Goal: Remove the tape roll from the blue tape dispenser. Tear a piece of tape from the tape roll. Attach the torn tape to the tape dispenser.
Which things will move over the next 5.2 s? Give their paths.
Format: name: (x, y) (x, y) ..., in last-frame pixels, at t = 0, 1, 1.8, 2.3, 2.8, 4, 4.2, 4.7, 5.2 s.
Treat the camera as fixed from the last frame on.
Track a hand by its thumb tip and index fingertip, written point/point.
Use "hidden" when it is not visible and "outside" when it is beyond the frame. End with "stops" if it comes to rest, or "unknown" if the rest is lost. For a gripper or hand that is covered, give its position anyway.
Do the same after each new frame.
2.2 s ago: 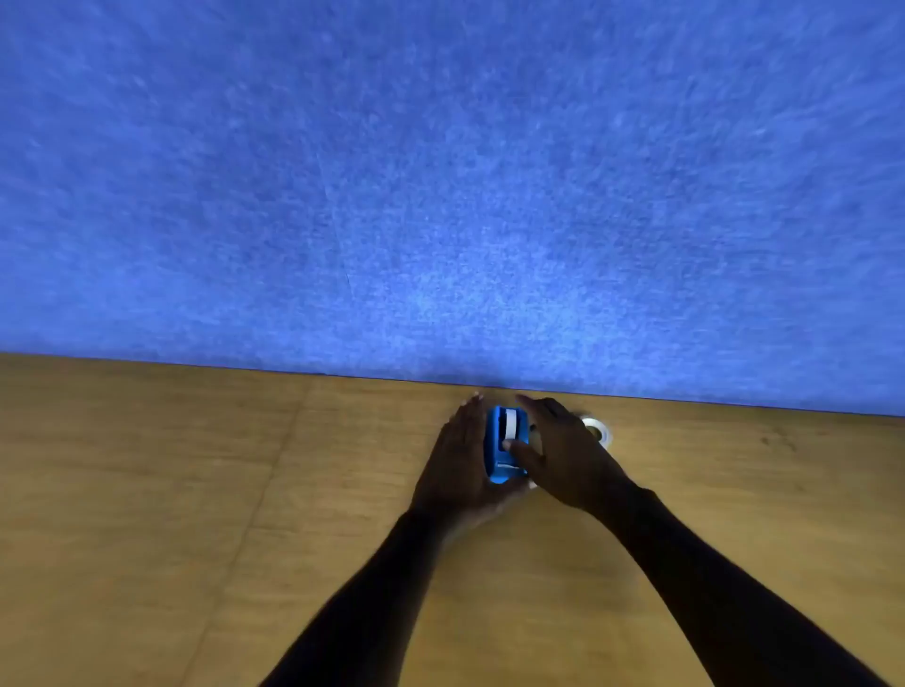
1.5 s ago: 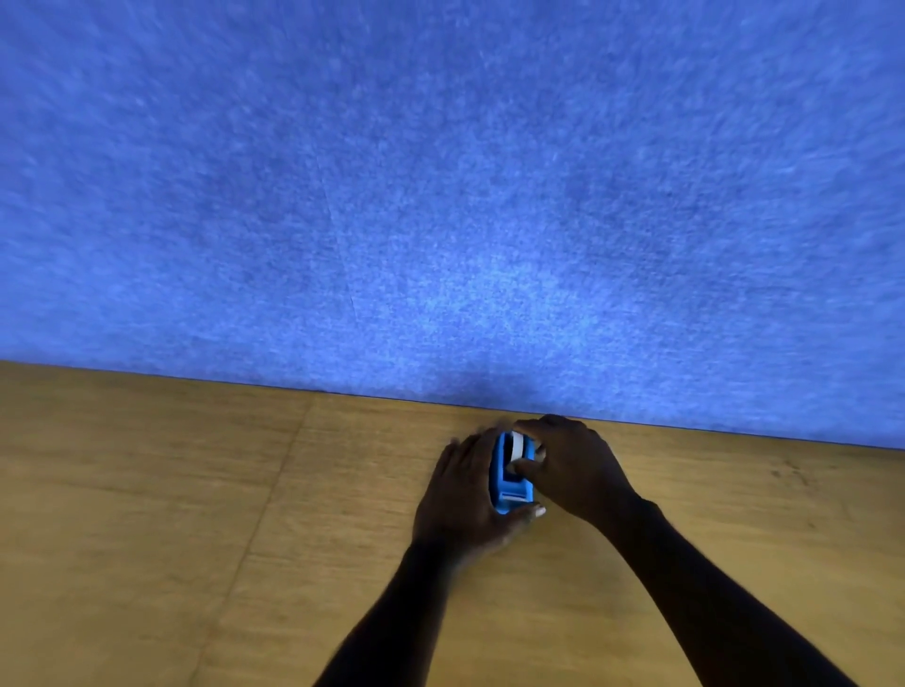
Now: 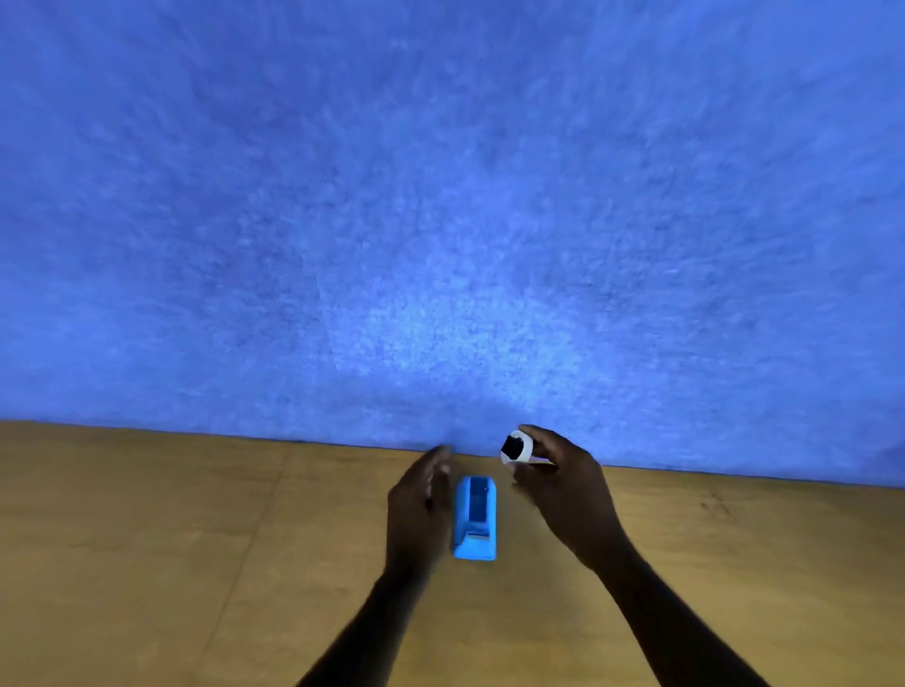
white tape roll: (518, 448) (680, 298) (563, 185) (600, 134) (662, 193) (529, 466) (535, 471) stops
black tape spool core: (512, 448) (662, 300) (556, 194) (588, 143) (650, 198) (688, 505) (678, 502) (638, 485) (567, 474)
left hand: (445, 464)/(444, 449) (623, 303)/(636, 274) (518, 203)/(536, 152) (561, 186)/(587, 133) (609, 229)/(651, 166) (516, 468)/(504, 450) (511, 466)/(504, 453) (536, 460)/(523, 442) (578, 484)/(595, 458)
right hand: (513, 471)/(509, 451) (685, 272)/(660, 265) (567, 177)/(515, 139) (608, 130)/(564, 95) (671, 186)/(638, 155) (705, 501)/(683, 488) (693, 501)/(672, 488) (648, 479)/(638, 463) (586, 473)/(584, 454)

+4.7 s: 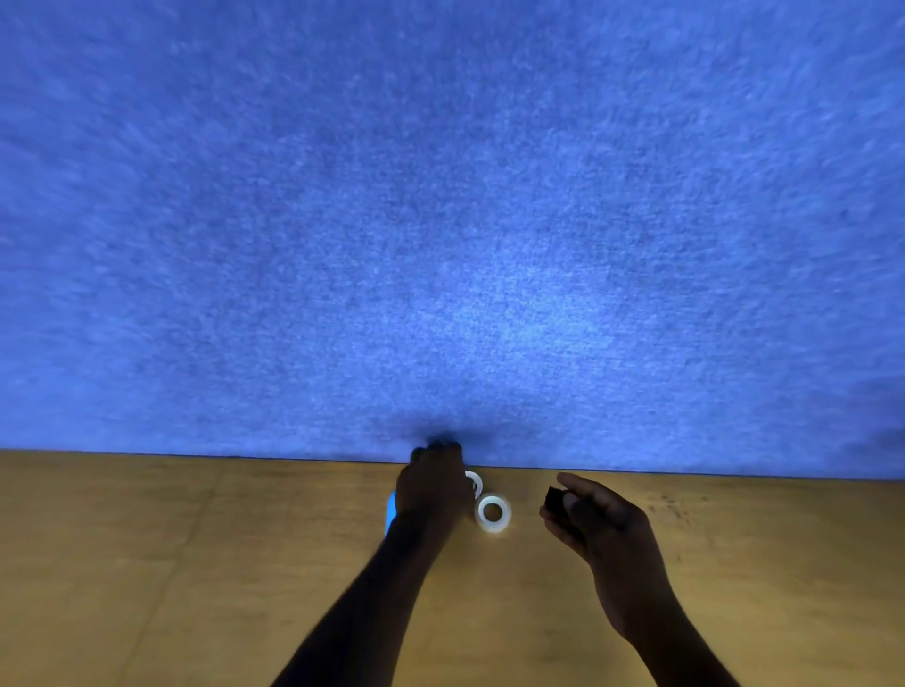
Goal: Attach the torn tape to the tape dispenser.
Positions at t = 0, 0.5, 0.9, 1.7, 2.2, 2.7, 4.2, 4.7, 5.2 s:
translucent white tape roll: (492, 513) (492, 513) (491, 512) (473, 435) (447, 409) (422, 417) (406, 507) stops
black tape spool core: (557, 503) (481, 494) (447, 479) (462, 437) hidden hidden hidden hidden hidden
left hand: (467, 472)/(457, 451) (494, 504)/(506, 478) (458, 490)/(453, 466) (454, 435)/(466, 419) (435, 410)/(449, 389) (410, 417)/(420, 393) (413, 575)/(391, 474) (412, 567)/(391, 475) (406, 535)/(384, 472)
right hand: (568, 495)/(558, 479) (502, 492)/(503, 470) (479, 526)/(497, 497) (468, 451)/(486, 396) (443, 436)/(464, 363) (414, 449)/(433, 370) (403, 530)/(403, 487) (404, 530)/(404, 489) (405, 508)/(407, 478)

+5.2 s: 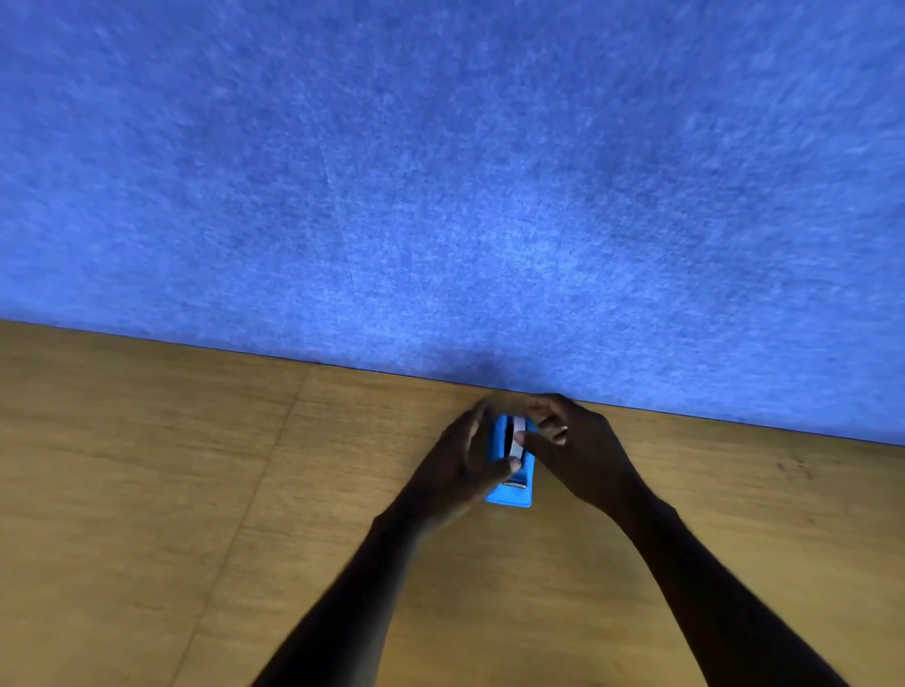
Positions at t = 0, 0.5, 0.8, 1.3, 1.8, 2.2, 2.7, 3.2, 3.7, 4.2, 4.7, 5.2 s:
left hand: (522, 463)/(486, 395) (523, 441)/(515, 407) (521, 447)/(510, 404) (512, 452)/(508, 403) (522, 444)/(512, 404) (524, 440)/(518, 406) (525, 432)/(519, 413) (524, 444)/(519, 407) (526, 444)/(523, 414) (510, 448)/(511, 406) (514, 421)/(509, 409) (519, 432)/(511, 403)
right hand: (519, 434)/(520, 404) (520, 428)/(514, 419) (518, 424)/(515, 412) (520, 422)/(518, 417) (526, 419)/(520, 419) (527, 413)/(521, 418) (528, 407)/(522, 413) (529, 400)/(529, 411) (529, 403)/(528, 413) (534, 431)/(527, 429) (517, 472)/(519, 475) (518, 478)/(521, 482)

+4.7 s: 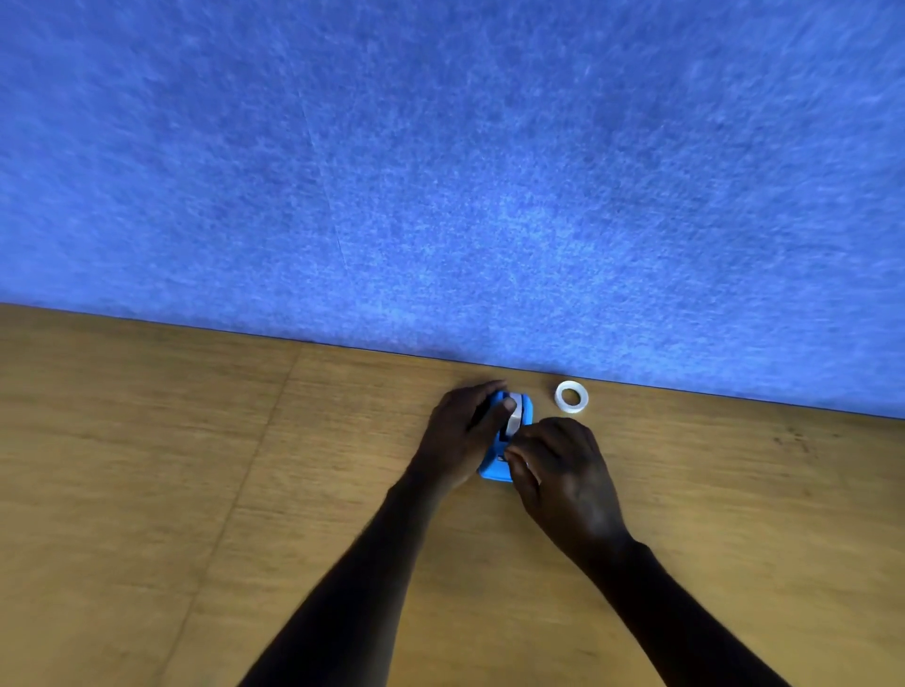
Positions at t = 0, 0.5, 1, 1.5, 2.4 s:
left hand: (510, 396)/(505, 385) (515, 407)/(508, 379) (514, 418)/(516, 390) (517, 417)/(517, 388) (522, 423)/(513, 384)
right hand: (514, 447)/(516, 450) (515, 453)/(517, 457) (524, 442)/(522, 445) (513, 455)/(513, 457) (513, 475)/(513, 464)

